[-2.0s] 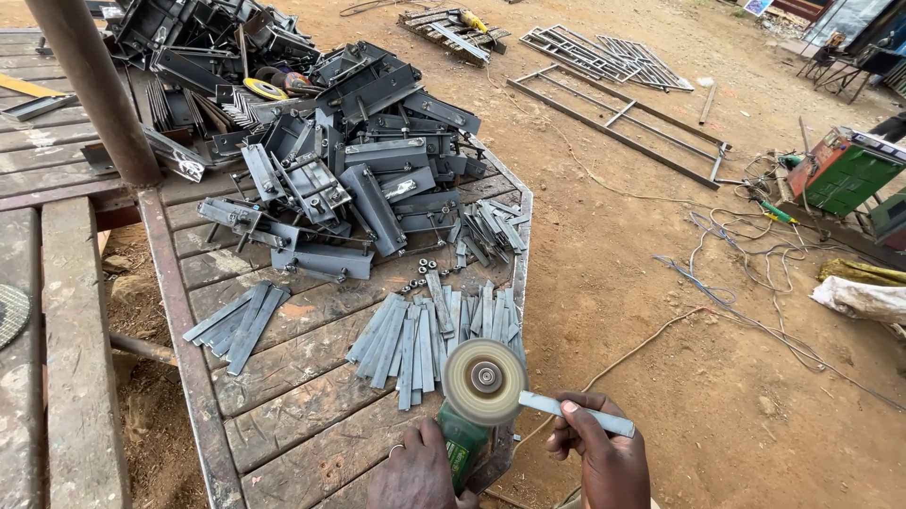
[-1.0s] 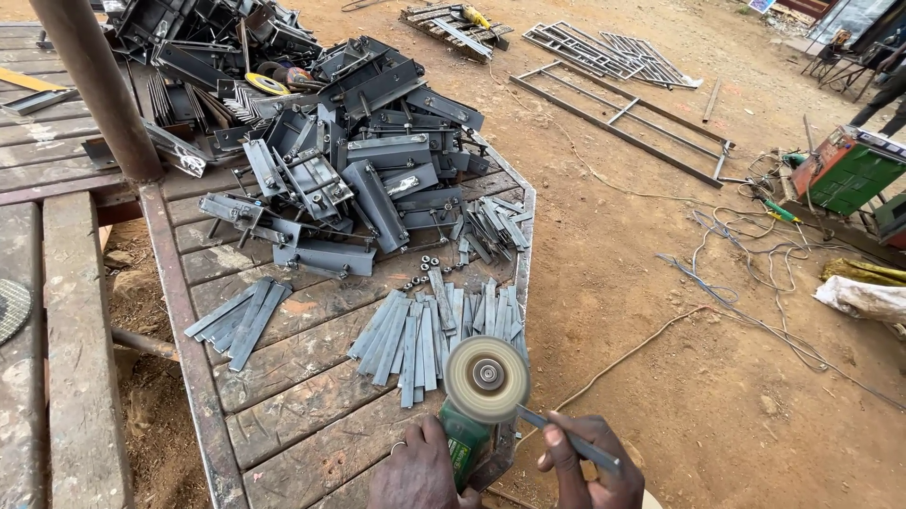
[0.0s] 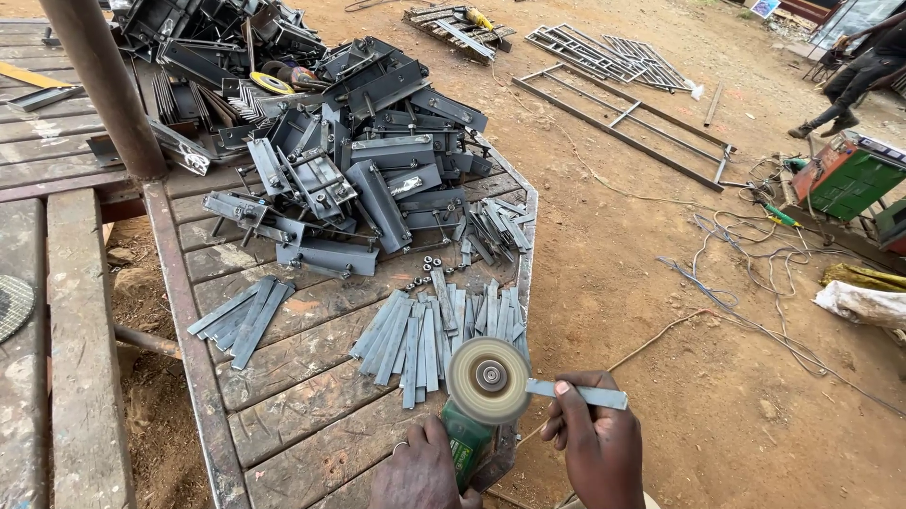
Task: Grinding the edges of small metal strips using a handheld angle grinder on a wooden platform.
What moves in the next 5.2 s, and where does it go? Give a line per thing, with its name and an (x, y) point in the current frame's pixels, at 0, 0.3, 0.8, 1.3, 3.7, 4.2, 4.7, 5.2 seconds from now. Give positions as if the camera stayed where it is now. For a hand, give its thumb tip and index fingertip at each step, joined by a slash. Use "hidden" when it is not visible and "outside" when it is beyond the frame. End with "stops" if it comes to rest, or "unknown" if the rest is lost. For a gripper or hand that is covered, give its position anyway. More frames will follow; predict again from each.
flat metal strip: (576, 393) (567, 369) (531, 375) (433, 336) hidden hidden hidden hidden
flat metal strip: hidden hidden hidden hidden hidden hidden (521, 336) (508, 294)
left hand: (474, 497)/(435, 445) (473, 497)/(436, 448) (474, 500)/(436, 444) (472, 475)/(437, 441) (448, 438)/(436, 441) (435, 427)/(429, 444) (431, 431)/(423, 445) (424, 438)/(421, 436)
right hand: (567, 385)/(560, 385) (554, 366)/(548, 380) (518, 372)/(508, 377) (420, 341)/(418, 349) (319, 301)/(319, 288) (522, 307)/(537, 323) (513, 343)/(521, 349) (508, 304)/(513, 302)

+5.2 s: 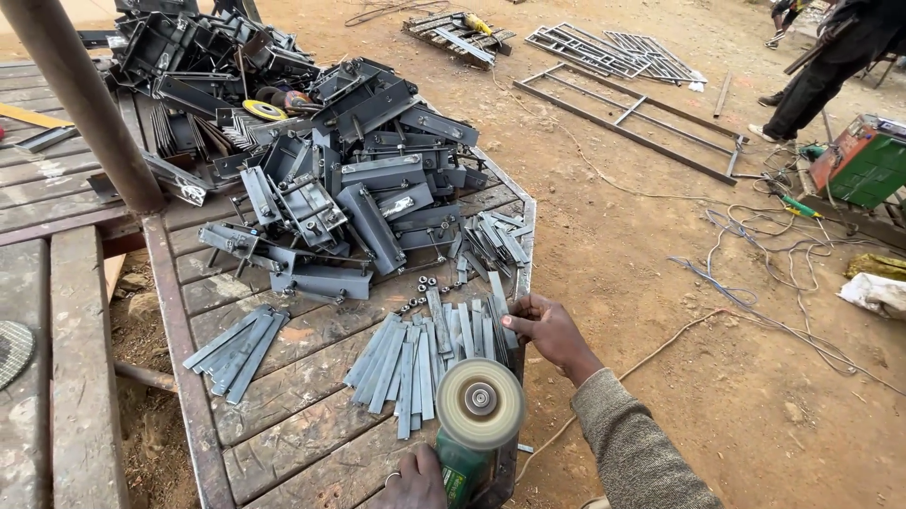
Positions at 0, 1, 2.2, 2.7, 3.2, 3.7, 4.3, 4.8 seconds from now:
flat metal strip: (503, 310) (554, 400) (552, 418) (553, 438) (550, 425) (543, 418) (554, 438) (541, 399)
left hand: (423, 460)/(421, 457) outside/(428, 466) outside/(427, 462) outside/(430, 463) outside/(426, 455) outside/(431, 469) stops
right hand: (502, 320)/(508, 318) (563, 410)/(565, 410) (570, 416)/(560, 423) (571, 435)/(562, 439) (554, 427)/(561, 432) (548, 422)/(561, 428) (537, 447)/(560, 443) (558, 397)/(561, 407)

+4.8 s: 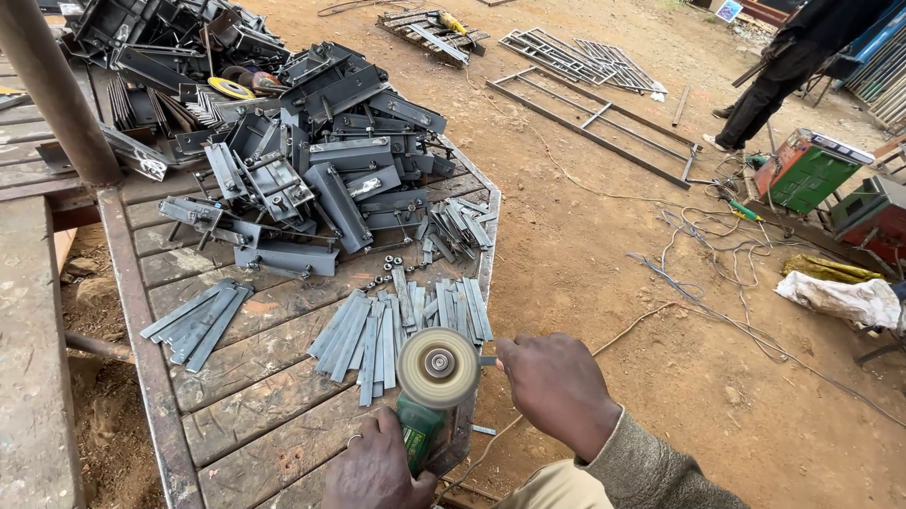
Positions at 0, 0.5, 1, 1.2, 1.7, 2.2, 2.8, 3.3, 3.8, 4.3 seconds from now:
flat metal strip: (494, 361) (484, 357) (473, 362) (470, 369) (476, 355) (476, 359) (477, 381) (484, 364) (506, 368) (485, 369)
right hand: (509, 358)/(512, 368) (496, 357)/(509, 368) (499, 356)/(497, 365) (491, 361)/(492, 371) (502, 354)/(489, 353) (501, 359)/(494, 362) (499, 379)/(496, 382) (492, 358)/(501, 353) (489, 386)/(505, 367) (497, 363)/(497, 369)

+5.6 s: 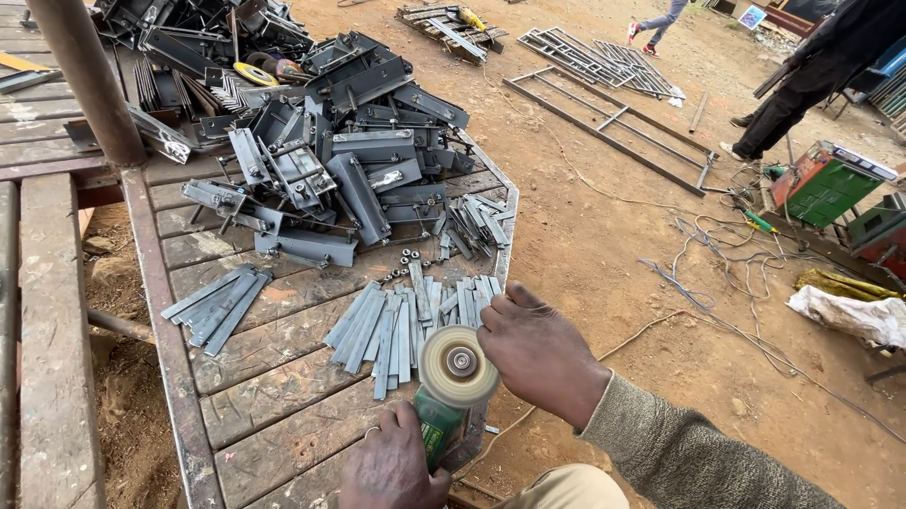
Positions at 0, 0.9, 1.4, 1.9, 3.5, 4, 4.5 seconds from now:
green angle grinder: (447, 399) (446, 397) (447, 396) (446, 393) (418, 400) (414, 404) (410, 409)
flat metal strip: hidden (532, 349) (482, 410) (518, 430) (467, 322) (444, 313) (478, 323)
large pile of metal strips: (411, 324) (411, 324) (411, 324) (411, 324) (394, 322) (380, 322) (376, 331)
left hand: (443, 472)/(407, 427) (443, 474)/(405, 428) (444, 473)/(406, 424) (445, 469)/(407, 424) (446, 470)/(386, 441) unknown
right hand: (505, 343)/(500, 350) (520, 358)/(522, 353) (474, 418)/(469, 416) (504, 428)/(507, 420) (454, 326)/(467, 312) (430, 326)/(424, 317) (464, 317)/(451, 315)

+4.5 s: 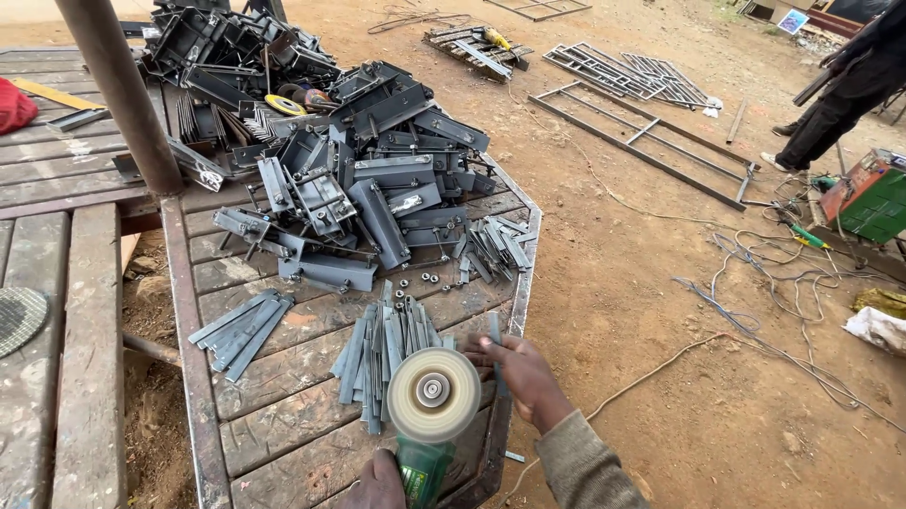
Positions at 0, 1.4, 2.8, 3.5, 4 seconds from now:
green angle grinder: (428, 431) (458, 428) stops
flat metal strip: (495, 346) (520, 455) (552, 421) (552, 409) (555, 407)
left hand: (389, 472)/(388, 474) outside/(412, 454) outside/(413, 438) stops
right hand: (480, 340)/(468, 337) (505, 460)/(499, 434) (546, 415)/(536, 411) (538, 409)/(532, 392) (548, 396)/(528, 402)

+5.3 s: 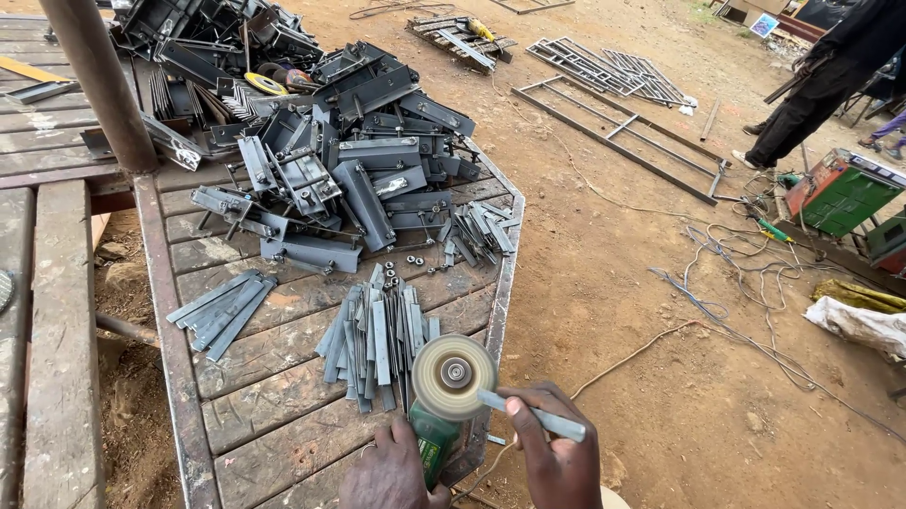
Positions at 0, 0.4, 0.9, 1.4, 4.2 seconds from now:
flat metal strip: (531, 414) (543, 401) (521, 413) (512, 434) (402, 446)
left hand: (447, 493)/(399, 429) (448, 492)/(401, 431) (446, 491)/(401, 440) (447, 493)/(398, 428) (411, 462)/(404, 445)
right hand: (514, 401)/(496, 393) (531, 390)/(520, 385) (510, 406)/(504, 375) (503, 432)/(485, 403) (378, 450)/(377, 426)

